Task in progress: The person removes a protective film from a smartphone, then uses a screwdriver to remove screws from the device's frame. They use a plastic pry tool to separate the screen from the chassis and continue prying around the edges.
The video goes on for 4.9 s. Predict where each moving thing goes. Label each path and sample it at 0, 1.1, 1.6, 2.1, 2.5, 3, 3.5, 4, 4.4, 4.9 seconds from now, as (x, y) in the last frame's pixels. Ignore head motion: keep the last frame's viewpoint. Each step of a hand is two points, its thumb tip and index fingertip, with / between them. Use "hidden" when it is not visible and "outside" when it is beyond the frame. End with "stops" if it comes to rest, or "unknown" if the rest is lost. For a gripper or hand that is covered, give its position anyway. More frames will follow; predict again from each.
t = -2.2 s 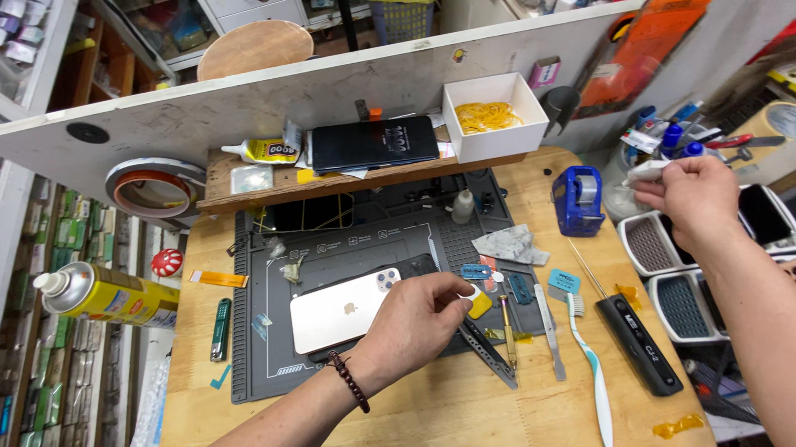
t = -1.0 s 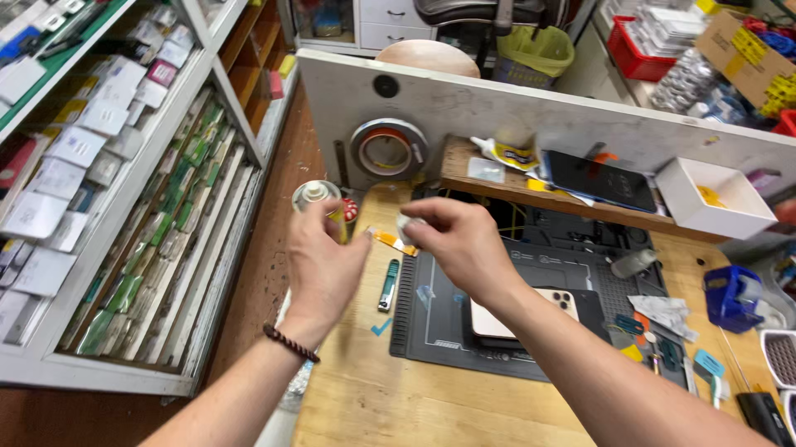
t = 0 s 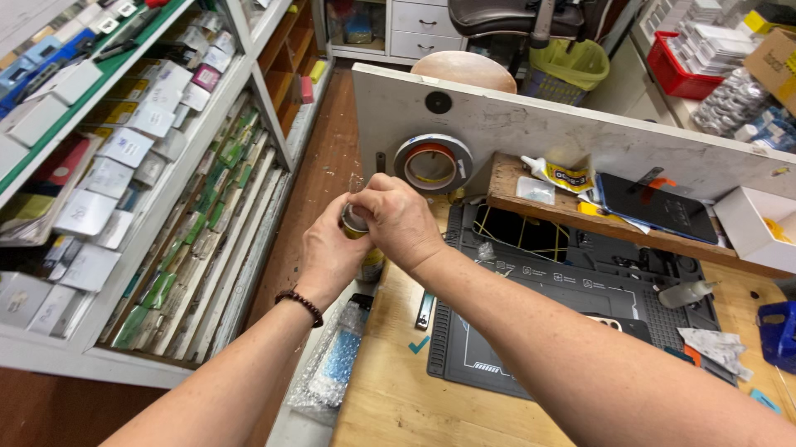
gold iPhone: (597, 327) (579, 338) (594, 342) (594, 340) (597, 338) (596, 337) (597, 339) (587, 333) (598, 332) (618, 337)
small white cleaning wipe: hidden (537, 320) (663, 368) (636, 357) (628, 355) (625, 341) (622, 329) hidden hidden hidden
left hand: (378, 231)/(354, 199) (516, 379)/(505, 309) (526, 370)/(525, 301) (534, 368)/(527, 304) (535, 368)/(528, 304) (543, 366)/(535, 309) (542, 371)/(528, 309) (545, 373)/(529, 309) (546, 368)/(526, 318) (541, 364)/(526, 280)
right hand: (356, 212)/(352, 203) (536, 337)/(531, 328) (673, 369)/(675, 358) (645, 359)/(651, 346) (638, 354)/(641, 339) (612, 330)/(611, 330) (635, 324)/(642, 321) (566, 345)/(567, 340) (536, 345)/(538, 342) (535, 317)/(536, 311)

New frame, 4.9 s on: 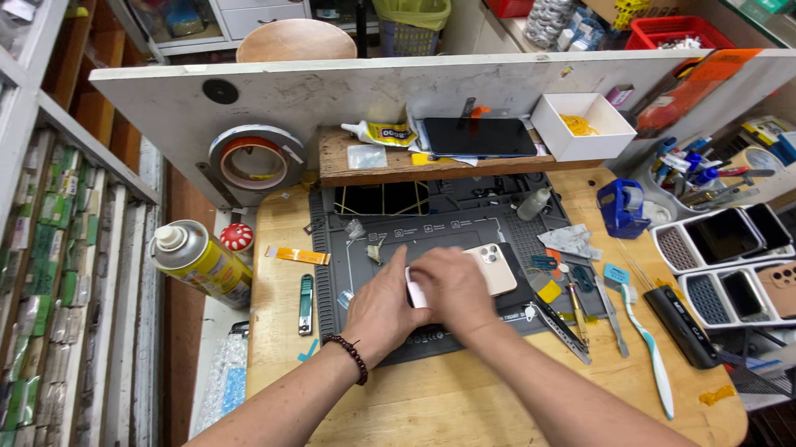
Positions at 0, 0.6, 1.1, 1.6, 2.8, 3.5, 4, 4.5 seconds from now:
gold iPhone: (479, 271) (468, 279) (463, 274) (466, 274) (453, 243) (448, 255) (462, 251) (488, 247)
small white cleaning wipe: hidden (496, 252) (511, 262) (510, 263) (474, 238) (471, 247) (525, 238) (553, 241)
left hand: (434, 317)/(401, 243) (437, 279)/(423, 264) (442, 286)/(425, 275) (442, 288)/(441, 265) (481, 255)/(461, 262) (447, 263)/(452, 246) (435, 249)/(441, 245) (459, 272)/(463, 251)
right hand: (422, 273)/(420, 268) (499, 254)/(500, 239) (511, 264)/(506, 247) (516, 264)/(508, 247) (477, 241)/(469, 229) (479, 255)/(473, 240) (521, 247)/(512, 239) (546, 243)/(544, 239)

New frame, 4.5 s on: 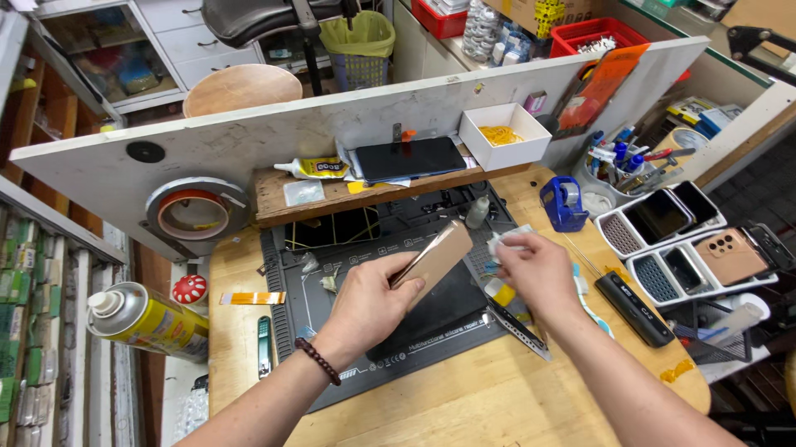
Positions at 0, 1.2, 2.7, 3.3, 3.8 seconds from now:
gold iPhone: (432, 262) (467, 246) (423, 293) stops
small white cleaning wipe: (496, 246) hidden (503, 263) (507, 277) (507, 277)
left hand: (411, 290)/(415, 269) (467, 224)/(466, 232) (490, 261)/(478, 247) (564, 225)/(563, 231) (580, 223)/(577, 228)
right hand: (495, 248)/(495, 244) (453, 262)/(450, 262) (480, 277)/(477, 292) (547, 215)/(540, 221) (663, 162)/(678, 146)

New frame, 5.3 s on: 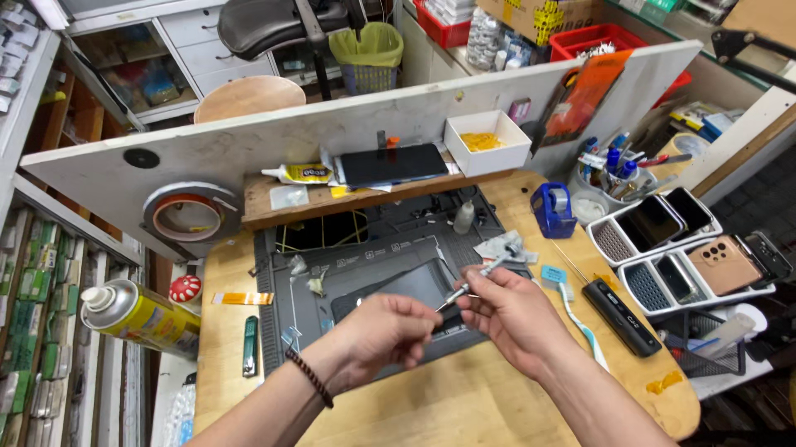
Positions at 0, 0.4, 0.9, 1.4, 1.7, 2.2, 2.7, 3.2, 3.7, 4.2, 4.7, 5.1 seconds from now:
gold iPhone: (392, 293) (392, 293) (380, 295) (423, 283) (417, 268) (397, 264) (401, 259) (403, 258) (418, 258) stops
silver precision screwdriver: (479, 276) (491, 257) (509, 279) (513, 295) (541, 265) (478, 204) (462, 198) (467, 197) (484, 200) (484, 205) (489, 213) (489, 214)
left hand: (432, 325)/(436, 326) (418, 300)/(418, 293) (453, 305)/(425, 276) (445, 289)/(415, 252) (437, 294)/(415, 222) (427, 287)/(398, 213) (440, 285)/(409, 218) (440, 284)/(409, 219) (447, 282)/(421, 212) (432, 292)/(420, 233) (436, 295)/(424, 242) (435, 296)/(424, 243)
right hand: (475, 273)/(466, 272) (485, 260)/(490, 242) (506, 277)/(503, 271) (499, 304)/(539, 272) (528, 267)/(577, 226) (459, 217)/(519, 144) (447, 207)/(494, 142) (450, 206)/(499, 142) (468, 203)/(520, 152) (470, 210)/(523, 163) (476, 217)/(525, 171) (475, 218)/(527, 174)

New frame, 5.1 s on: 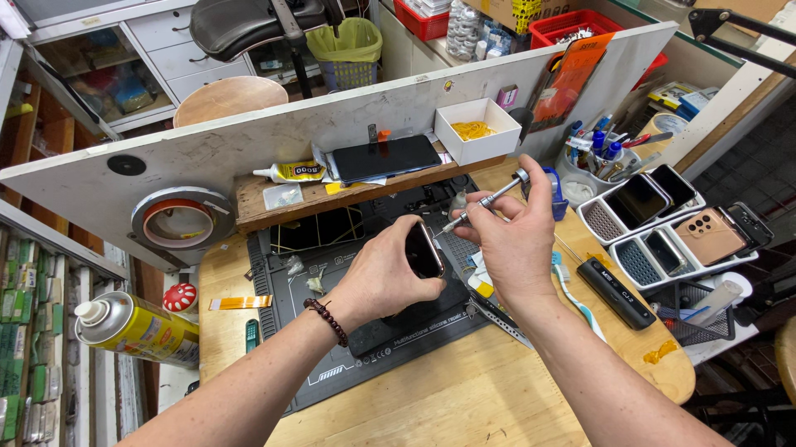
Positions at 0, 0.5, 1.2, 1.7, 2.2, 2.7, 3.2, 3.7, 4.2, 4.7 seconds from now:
gold iPhone: (422, 253) (423, 253) (428, 254) (432, 254) (435, 255) (435, 256) (427, 256) (426, 257) (442, 261) (419, 281)
silver precision screwdriver: (485, 201) (482, 198) (481, 198) (486, 199) (486, 197) (487, 195) (478, 194) (485, 192) (483, 229) (474, 250)
left hand: (437, 286)/(422, 234) (439, 285)/(424, 234) (443, 286)/(427, 241) (445, 285)/(431, 242) (449, 285)/(431, 231) (449, 287)/(431, 228) (442, 286)/(426, 235) (442, 286)/(427, 235) (448, 291)/(435, 227) (436, 311)/(435, 255)
right hand: (472, 206)/(519, 160) (463, 205)/(512, 152) (465, 212)/(506, 150) (477, 209)/(513, 151) (483, 196)/(508, 149) (486, 196)/(508, 146) (469, 196)/(503, 142) (478, 199)/(513, 143) (463, 243)/(461, 207) (461, 271)/(455, 236)

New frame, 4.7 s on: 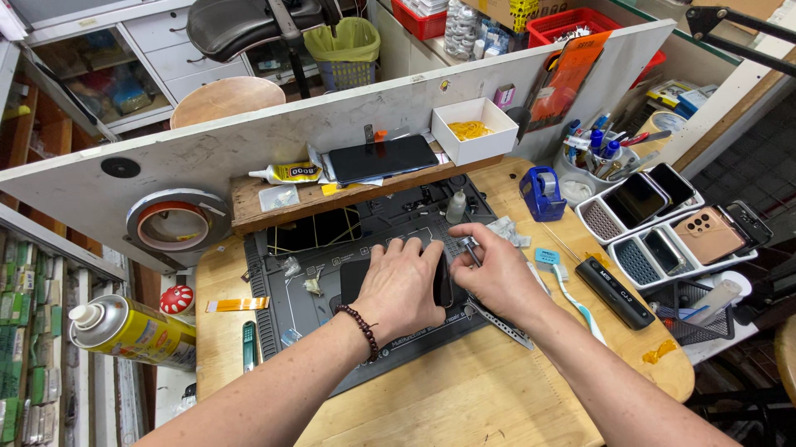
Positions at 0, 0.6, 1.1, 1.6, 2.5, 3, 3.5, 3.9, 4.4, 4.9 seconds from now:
gold iPhone: (417, 282) (420, 279) (422, 263) (425, 254) (421, 253) (421, 254) (424, 255) stops
silver precision screwdriver: (471, 251) (465, 248) (495, 220) (493, 192) (477, 194) stops
left hand: (434, 313)/(433, 256) (432, 310)/(421, 257) (435, 291)/(414, 231) (442, 279)/(422, 244) (439, 281)/(419, 242) (438, 280)/(419, 242) (441, 282)/(421, 239) (441, 282)/(422, 244) (443, 282)/(424, 238) (442, 283)/(423, 231)
right hand: (459, 272)/(452, 236) (450, 266)/(448, 240) (528, 191)/(498, 211) (483, 194)/(528, 145) (468, 198)/(502, 148) (470, 198)/(503, 150) (468, 195)/(504, 145) (467, 187)/(498, 144) (479, 189)/(499, 144) (484, 192)/(510, 142)

